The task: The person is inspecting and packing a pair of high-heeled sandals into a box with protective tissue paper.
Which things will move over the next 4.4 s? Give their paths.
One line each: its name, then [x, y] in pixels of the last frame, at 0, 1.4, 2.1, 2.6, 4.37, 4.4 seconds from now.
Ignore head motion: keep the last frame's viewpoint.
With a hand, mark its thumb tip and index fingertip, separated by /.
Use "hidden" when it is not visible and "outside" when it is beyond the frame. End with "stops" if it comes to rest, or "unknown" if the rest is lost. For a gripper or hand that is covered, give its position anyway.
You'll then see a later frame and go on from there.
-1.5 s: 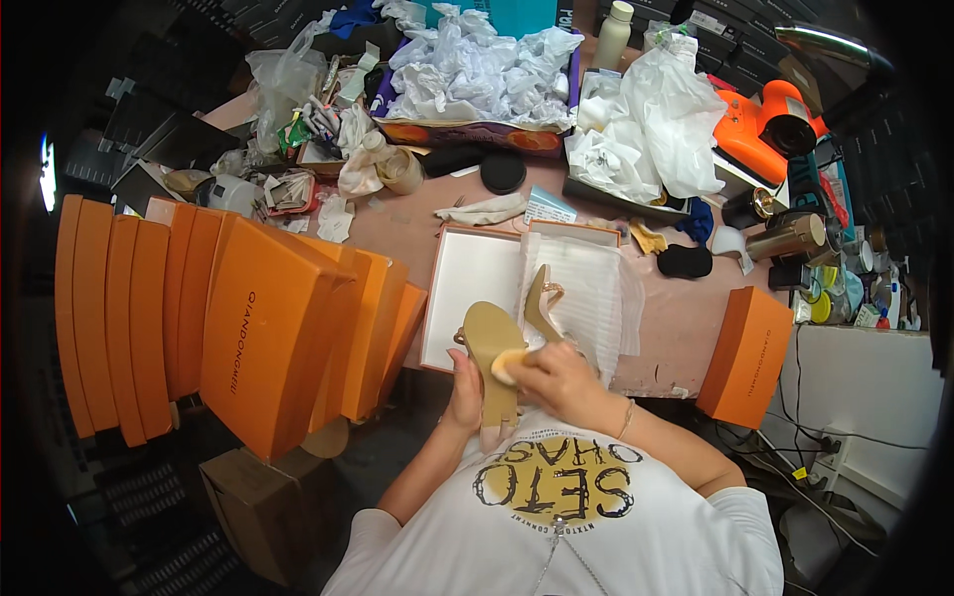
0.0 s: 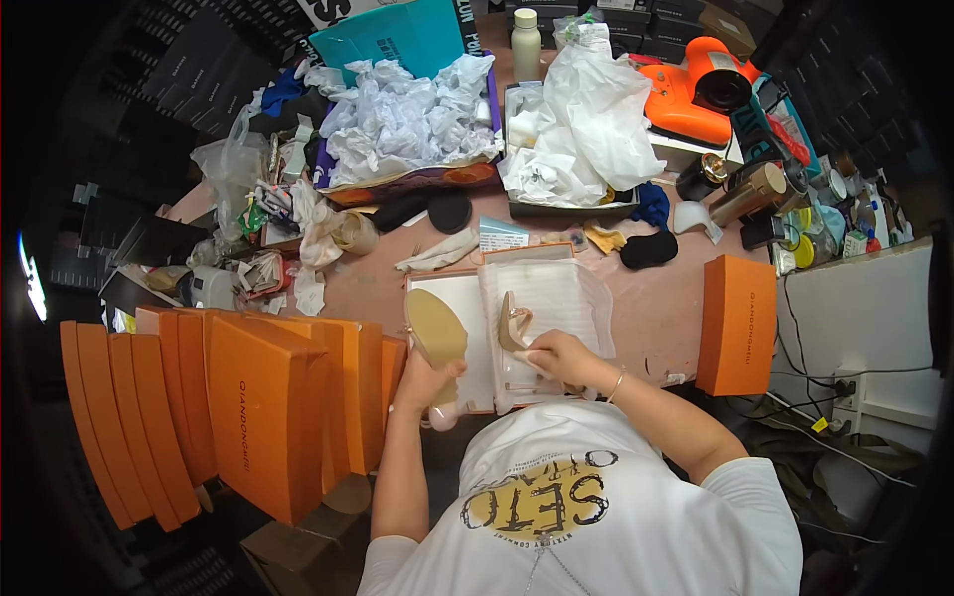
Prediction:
beige high-heeled sandal: [438, 350] [427, 386] stops
beige high-heeled sandal: [516, 331] [497, 406] [489, 416] [492, 410] [488, 398] [482, 398]
small yellowish wiping cloth: [535, 358] [488, 344] [465, 366] [494, 377] [502, 322] [507, 314]
left hand: [469, 365]/[453, 340] [464, 354]/[499, 331] [444, 354]/[493, 330] [461, 359]/[496, 332] [439, 349]/[488, 327] [437, 350]/[488, 328]
right hand: [527, 358]/[527, 356] [498, 384]/[494, 375] [482, 396]/[475, 388] [512, 402]/[504, 394] [507, 307]/[498, 308] [510, 299]/[500, 301]

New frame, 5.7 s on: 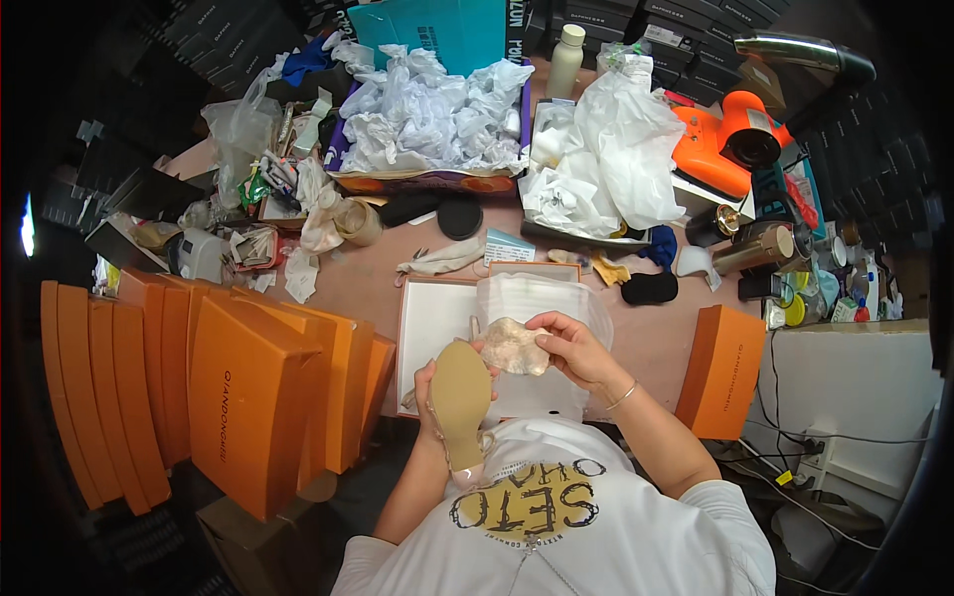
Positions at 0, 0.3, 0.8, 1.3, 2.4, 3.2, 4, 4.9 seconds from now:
beige high-heeled sandal: [461, 405] [468, 414] [475, 421] [476, 422] [443, 393] [438, 388] [406, 378] [487, 412]
small yellowish wiping cloth: [514, 347] [520, 357] [520, 376] [529, 368] [402, 251] [370, 162] [348, 203] [493, 431]
small clear bottle with white cap: [353, 219] [353, 219] [353, 219] [353, 219] [353, 219] [350, 199] [336, 225] [356, 225]
left hand: [426, 359]/[472, 346] [437, 366]/[486, 353] [449, 373]/[498, 361] [448, 374]/[499, 361] [404, 366]/[435, 345] [441, 416]/[453, 386] [413, 407]/[430, 380] [490, 452]/[511, 431]
right hand: [536, 340]/[527, 326] [518, 359]/[513, 333] [528, 373]/[517, 339] [530, 381]/[538, 367] [404, 263]/[387, 240] [370, 170]/[357, 144] [355, 224]/[348, 206] [510, 408]/[494, 392]

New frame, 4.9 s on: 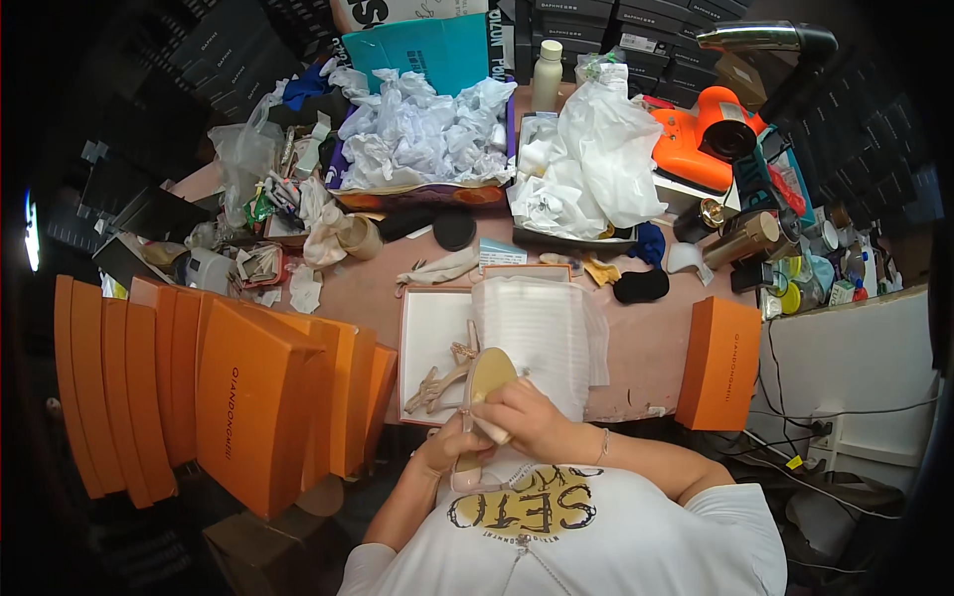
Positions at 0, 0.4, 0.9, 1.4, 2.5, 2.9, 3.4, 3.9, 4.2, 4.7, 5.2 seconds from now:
beige high-heeled sandal: [483, 407] [473, 418] [486, 394] [486, 408] [505, 408] [518, 410] [510, 409] [491, 394] [496, 403] [509, 351] [534, 360]
small yellowish wiping cloth: [489, 423] [484, 405] [491, 382] [488, 440] [529, 413] [515, 346] [502, 349] [520, 458] [506, 389] [615, 287] [599, 271]
left hand: [487, 445]/[508, 425] [477, 446]/[497, 426] [476, 412]/[507, 381] [460, 390]/[505, 376] [504, 432]/[527, 414] [510, 427]/[532, 419] [470, 419]/[525, 416] [435, 394]/[506, 376] [450, 388]/[511, 380] [500, 355]/[512, 329] [500, 368]/[489, 326]
right hand: [505, 401]/[488, 384] [479, 401]/[466, 387] [508, 395]/[485, 362] [516, 460]/[490, 456] [538, 405]/[521, 392] [525, 375]/[502, 355] [514, 378]/[487, 361] [519, 462]/[493, 459] [515, 390]/[499, 371] [571, 353]/[586, 297] [549, 357]/[550, 332]

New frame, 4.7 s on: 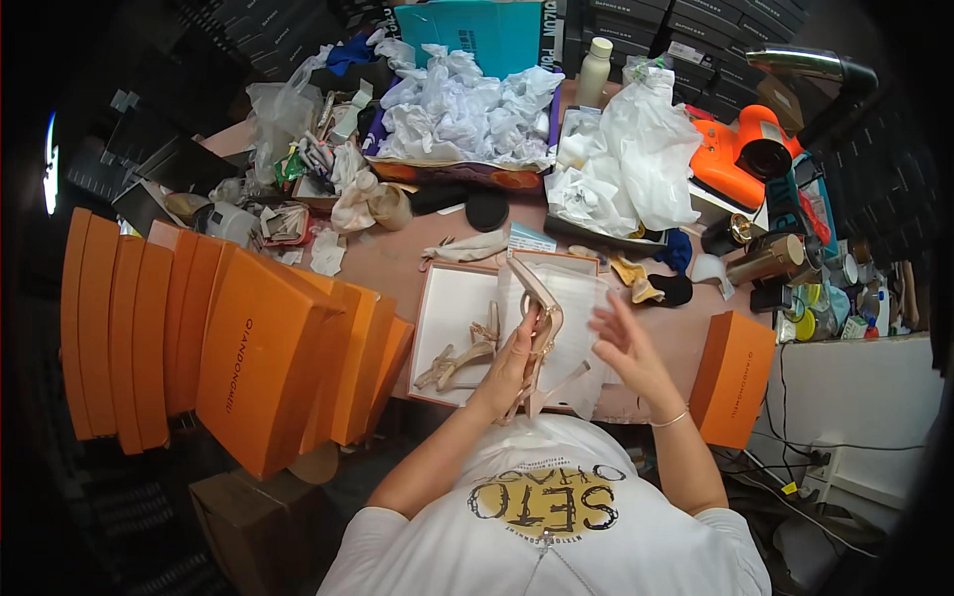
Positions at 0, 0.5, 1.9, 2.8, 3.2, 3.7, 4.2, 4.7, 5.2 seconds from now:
beige high-heeled sandal: [538, 331] [553, 351] [561, 342] stops
small yellowish wiping cloth: [642, 286] [627, 270] stops
crumpled white tissue paper: hidden hidden [500, 283] [483, 389] [435, 376] [480, 309] [490, 241] [496, 313] [464, 315]
small piece of white tissue paper: hidden hidden hidden [512, 360] [558, 283] [534, 234] stops
large thin white tissue sheet: hidden hidden hidden hidden hidden [435, 109] [459, 155] [520, 332] [526, 321]
left hand: [526, 335]/[539, 313] [523, 349]/[517, 306] [488, 254]/[497, 245] [515, 362]/[513, 357] [418, 351]/[436, 360] [483, 305]/[478, 279] [453, 200]/[484, 191] [489, 275]/[487, 263] [485, 301]/[477, 309]
right hand: [595, 344]/[615, 291] [569, 348]/[572, 323] [508, 231]/[504, 229] [532, 355]/[508, 334] [519, 249]/[524, 251] [445, 116]/[439, 96] [507, 167]/[506, 166] [576, 332]/[577, 308] [572, 293]/[562, 270]

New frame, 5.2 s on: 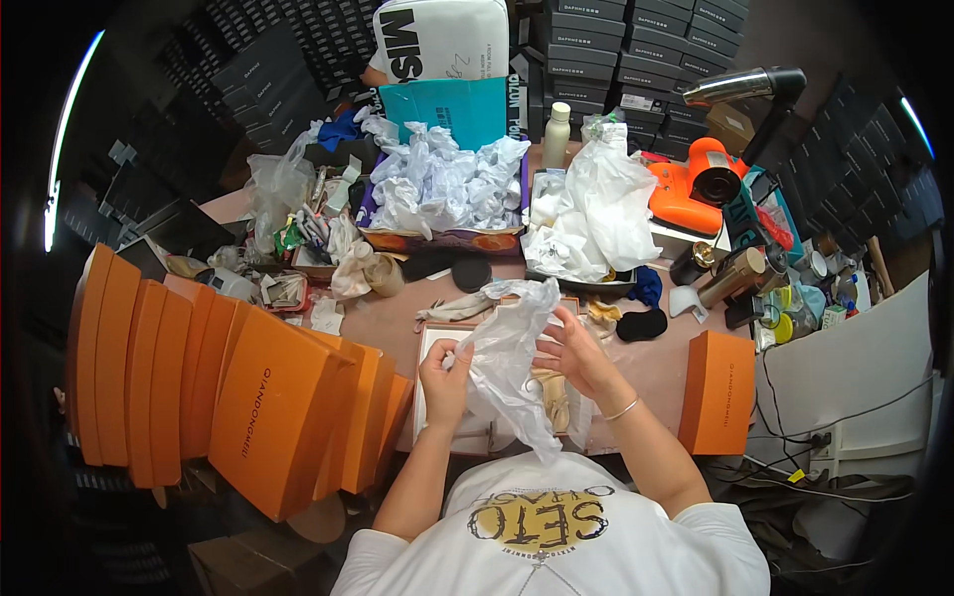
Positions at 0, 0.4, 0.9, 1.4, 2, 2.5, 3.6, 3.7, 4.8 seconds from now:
crumpled white tissue paper: [459, 362] [472, 401] [501, 358] [579, 353] [557, 319] [537, 371] [551, 376] [559, 378] [549, 424]
large thin white tissue sheet: [514, 362] [565, 352] [528, 350] [545, 334] [547, 341] [544, 380] [544, 398] [551, 400] [549, 431]
left hand: [476, 348]/[470, 357] [469, 356]/[464, 348] [515, 351]/[505, 337] [536, 381]/[539, 362] [547, 383]/[542, 332] [515, 350]/[520, 337] [554, 361]/[560, 358] [557, 360]/[565, 360] [551, 422]/[559, 409]
right hand: [551, 333]/[541, 315] [582, 313]/[580, 295] [535, 364]/[528, 337] [589, 307]/[582, 295] [566, 342]/[570, 313] [620, 343]/[608, 307] [579, 401]/[578, 382] [586, 408]/[585, 389] [574, 449]/[573, 406]

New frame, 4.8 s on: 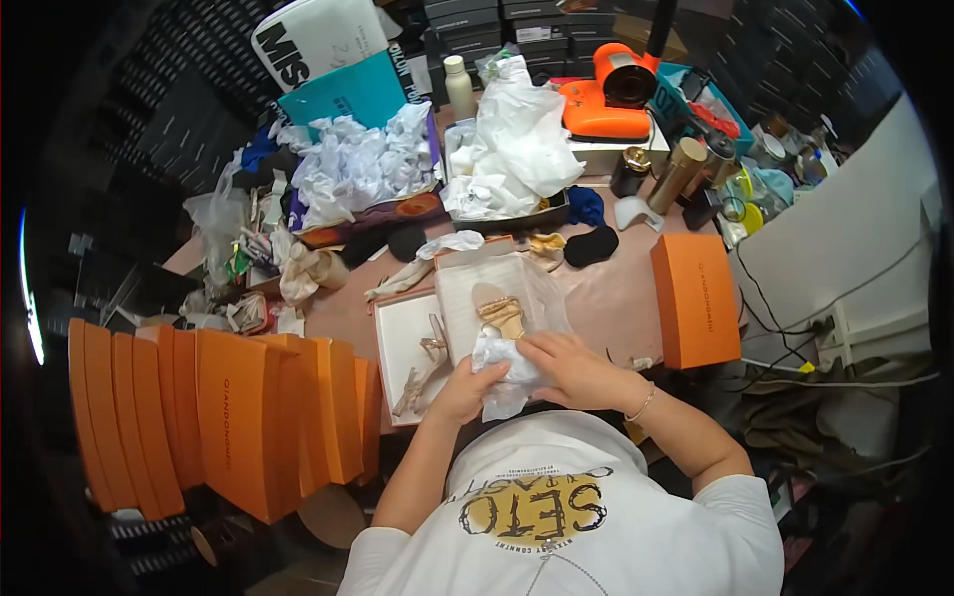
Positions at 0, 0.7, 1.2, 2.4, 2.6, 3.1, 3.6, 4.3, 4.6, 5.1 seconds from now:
beige high-heeled sandal: [422, 374] [422, 374] [422, 374] [440, 361] [461, 366] [460, 372] [469, 380] [429, 359] stops
crumpled white tissue paper: [502, 365] [514, 354] [480, 381] [469, 346] [464, 392] [468, 414] [484, 433] [429, 394] stops
small piece of white tissue paper: [452, 243] [452, 243] [452, 243] [452, 243] [452, 243] [452, 243] [452, 243] [452, 243] [439, 245] [419, 297]
large thin white tissue sheet: [505, 372] [515, 357] [482, 379] [469, 346] [464, 392] [468, 414] [484, 433] [429, 394] stops
left hand: [505, 362]/[513, 348] [494, 359]/[490, 339] [465, 388]/[462, 380] [429, 348]/[451, 343] [440, 351]/[475, 345] [454, 351]/[484, 347] [458, 358]/[488, 358] [402, 356]/[386, 347] [433, 316]/[422, 307] [421, 302]/[415, 292]
right hand: [536, 386]/[520, 340] [532, 353]/[521, 337] [498, 377]/[481, 326] [473, 357]/[447, 337] [467, 398]/[443, 387] [467, 422]/[451, 397] [478, 458]/[470, 421] [474, 281]/[467, 250] [456, 237]/[461, 233] [406, 163]/[398, 154]

